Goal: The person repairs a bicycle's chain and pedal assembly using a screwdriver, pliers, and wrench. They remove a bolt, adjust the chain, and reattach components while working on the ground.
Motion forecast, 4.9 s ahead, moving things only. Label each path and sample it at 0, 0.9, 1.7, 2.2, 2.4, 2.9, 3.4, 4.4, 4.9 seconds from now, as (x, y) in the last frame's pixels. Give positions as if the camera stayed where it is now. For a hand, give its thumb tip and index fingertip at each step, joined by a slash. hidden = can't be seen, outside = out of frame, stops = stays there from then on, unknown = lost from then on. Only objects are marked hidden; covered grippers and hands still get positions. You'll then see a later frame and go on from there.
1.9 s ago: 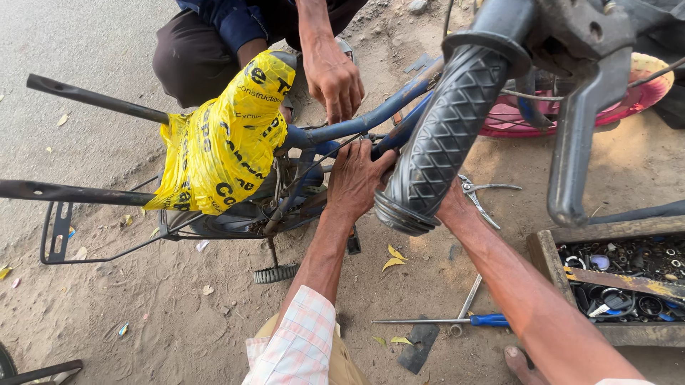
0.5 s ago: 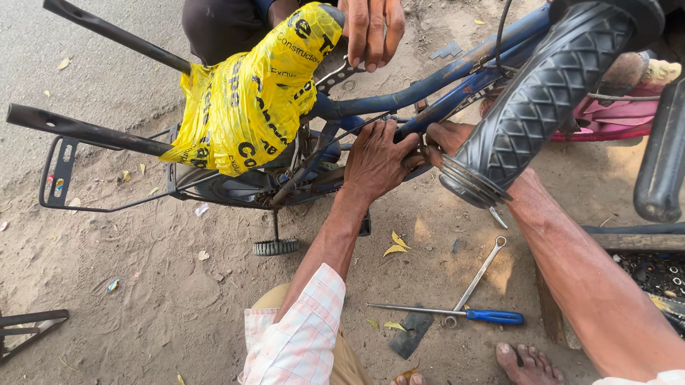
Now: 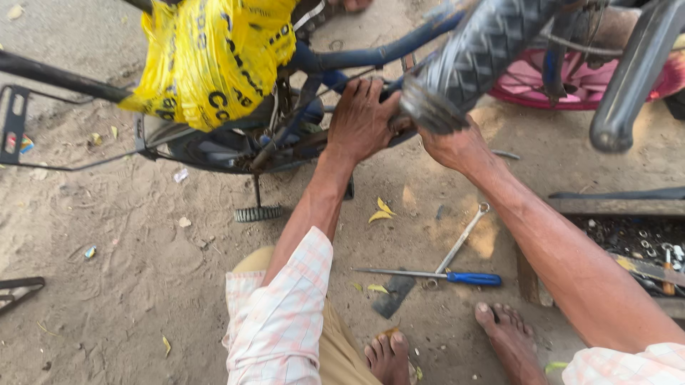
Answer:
blue-handled screwdriver: (437, 276) (535, 122) (540, 73) (532, 72) (540, 67) (537, 64) (543, 67) (539, 71) (546, 64)
left hand: (413, 121)/(397, 99) (415, 116)/(397, 91) (428, 112)/(401, 83) (426, 108)/(400, 85) (417, 115)/(401, 85) (418, 118)/(404, 89) (420, 117)/(401, 83) (426, 122)/(399, 91) (428, 117)/(397, 93)
right hand: (420, 122)/(426, 119) (584, 126)/(580, 94) (622, 74)/(632, 50) (612, 73)/(604, 57) (604, 70)/(591, 56) (615, 46)/(592, 35) (629, 54)/(592, 35) (605, 69)/(610, 41) (613, 67)/(594, 46)

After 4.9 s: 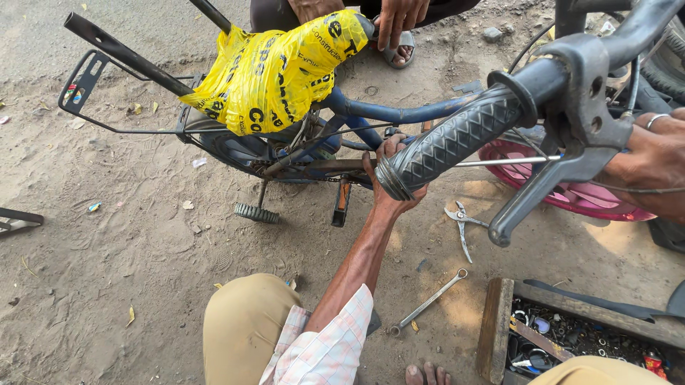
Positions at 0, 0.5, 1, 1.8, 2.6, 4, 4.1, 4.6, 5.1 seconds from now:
blue-handled screwdriver: (535, 159) (516, 165) (524, 169) (515, 163) (535, 162) (522, 177) (525, 173) (528, 176) (533, 166)
right hand: (594, 179)/(582, 157) (576, 183)/(571, 155) (582, 179)/(587, 172) (584, 183)/(585, 160) (583, 175)/(572, 161) (579, 193)/(583, 177) (588, 189)/(580, 171) (587, 193)/(571, 173) (586, 176)/(582, 160)

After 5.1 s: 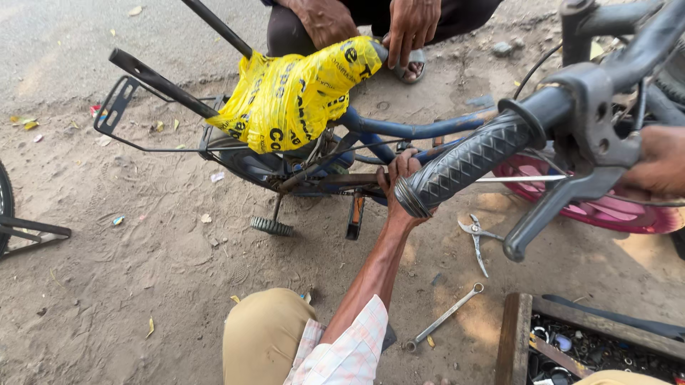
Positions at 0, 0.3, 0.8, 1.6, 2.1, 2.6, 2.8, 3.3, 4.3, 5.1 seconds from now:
blue-handled screwdriver: (544, 179) (539, 175) (534, 189) (543, 178) (534, 169) (474, 285) (417, 300) stops
small blue bicycle with yellow-wrapped seat: (380, 148) (381, 145) (380, 148) (381, 146) (377, 138) (369, 167) (369, 167) (346, 157) (393, 146) (390, 150)
left hand: (438, 186)/(420, 160) (437, 187)/(420, 160) (437, 188)/(424, 159) (432, 179)/(418, 160) (426, 175)/(422, 164) (347, 161)/(341, 139) (222, 104)/(222, 100) (185, 85)/(184, 71) (218, 53)/(228, 54) (225, 71)/(235, 73)
right hand: (598, 188)/(593, 173) (602, 193)/(586, 176) (592, 211)/(604, 199) (596, 199)/(575, 174) (588, 191)/(590, 177) (515, 277)/(504, 257) (442, 268)/(433, 250) (303, 264)/(327, 254) (440, 228)/(450, 228) (375, 227)/(378, 232)

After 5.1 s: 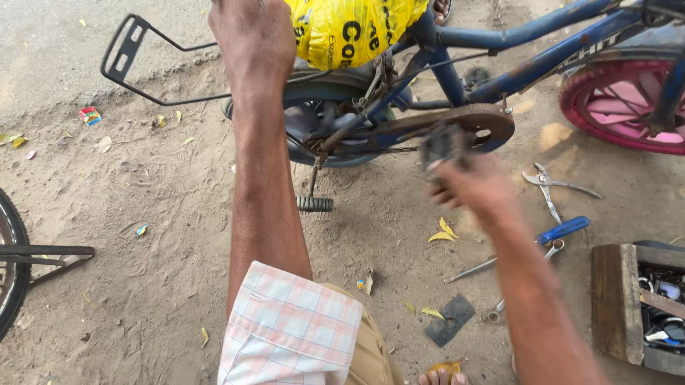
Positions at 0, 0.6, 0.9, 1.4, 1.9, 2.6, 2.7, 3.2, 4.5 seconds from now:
blue-handled screwdriver: (530, 244) (530, 244) (530, 244) (533, 245) (525, 257) (548, 189) (512, 314) stops
small blue bicycle with yellow-wrapped seat: (452, 83) (449, 79) (449, 79) (442, 78) (456, 77) (461, 55) (461, 65) (452, 71) (456, 69)
left hand: outside outside/(271, 1) outside (462, 372)/(455, 366) (459, 372)/(450, 372) (461, 356)/(450, 354) (452, 330)/(443, 329) outside outside
right hand: (452, 174)/(452, 180) (512, 169)/(520, 175) (410, 189)/(425, 194) (547, 241)/(542, 235) (547, 237)/(543, 233) (557, 170)/(564, 154) (600, 130)/(591, 124) (520, 166)/(554, 152) (539, 153)/(551, 151)

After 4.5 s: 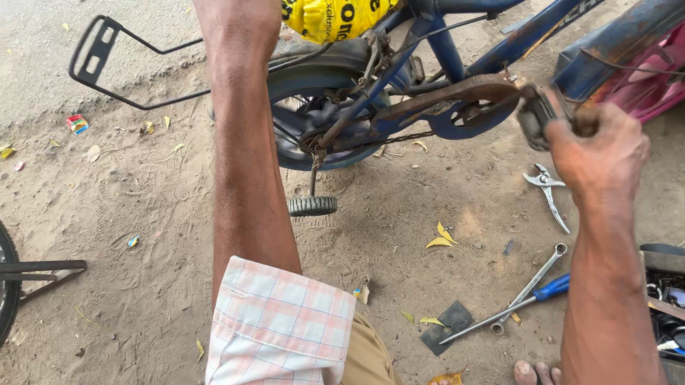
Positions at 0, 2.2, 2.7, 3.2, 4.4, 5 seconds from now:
small blue bicycle with yellow-wrapped seat: (452, 62) (453, 63) (450, 70) (474, 69) outside outside
right hand: (539, 142)/(551, 139) (436, 179)/(452, 186) (439, 185)/(452, 190) (432, 190)/(448, 195) (523, 179)/(513, 182) (523, 173)/(513, 177)

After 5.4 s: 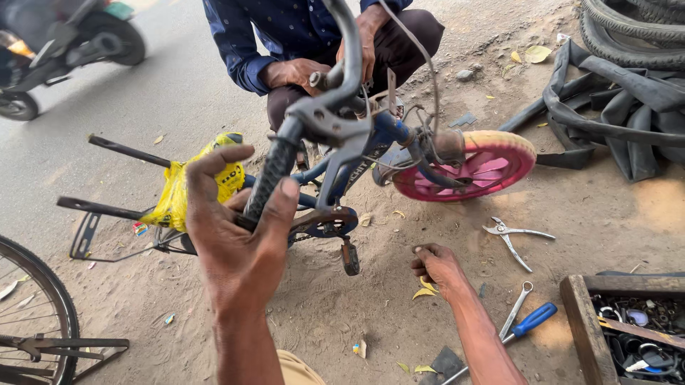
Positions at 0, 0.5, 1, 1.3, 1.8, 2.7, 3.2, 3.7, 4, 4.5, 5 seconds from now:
small blue bicycle with yellow-wrapped seat: (316, 198) (356, 214) (310, 207) (304, 207) (302, 206) (308, 200) (309, 200) (326, 203) (333, 195) (440, 205) (424, 197)
left hand: (287, 176)/(244, 148) (254, 152)/(236, 156) (376, 223)/(359, 216) (443, 259)/(403, 230) (444, 249)/(409, 239) (446, 249)/(410, 235) (444, 248)/(402, 227) (448, 260)/(394, 231) (420, 244)/(358, 222) (478, 283)/(452, 253) (460, 274)/(442, 247)
right hand: (418, 250)/(413, 251) (437, 248)/(434, 255) (467, 235)/(471, 241) (456, 215)/(454, 199) (460, 225)/(438, 210) (409, 154)/(412, 154) (411, 151)/(413, 168) (467, 198)/(462, 187) outside outside outside

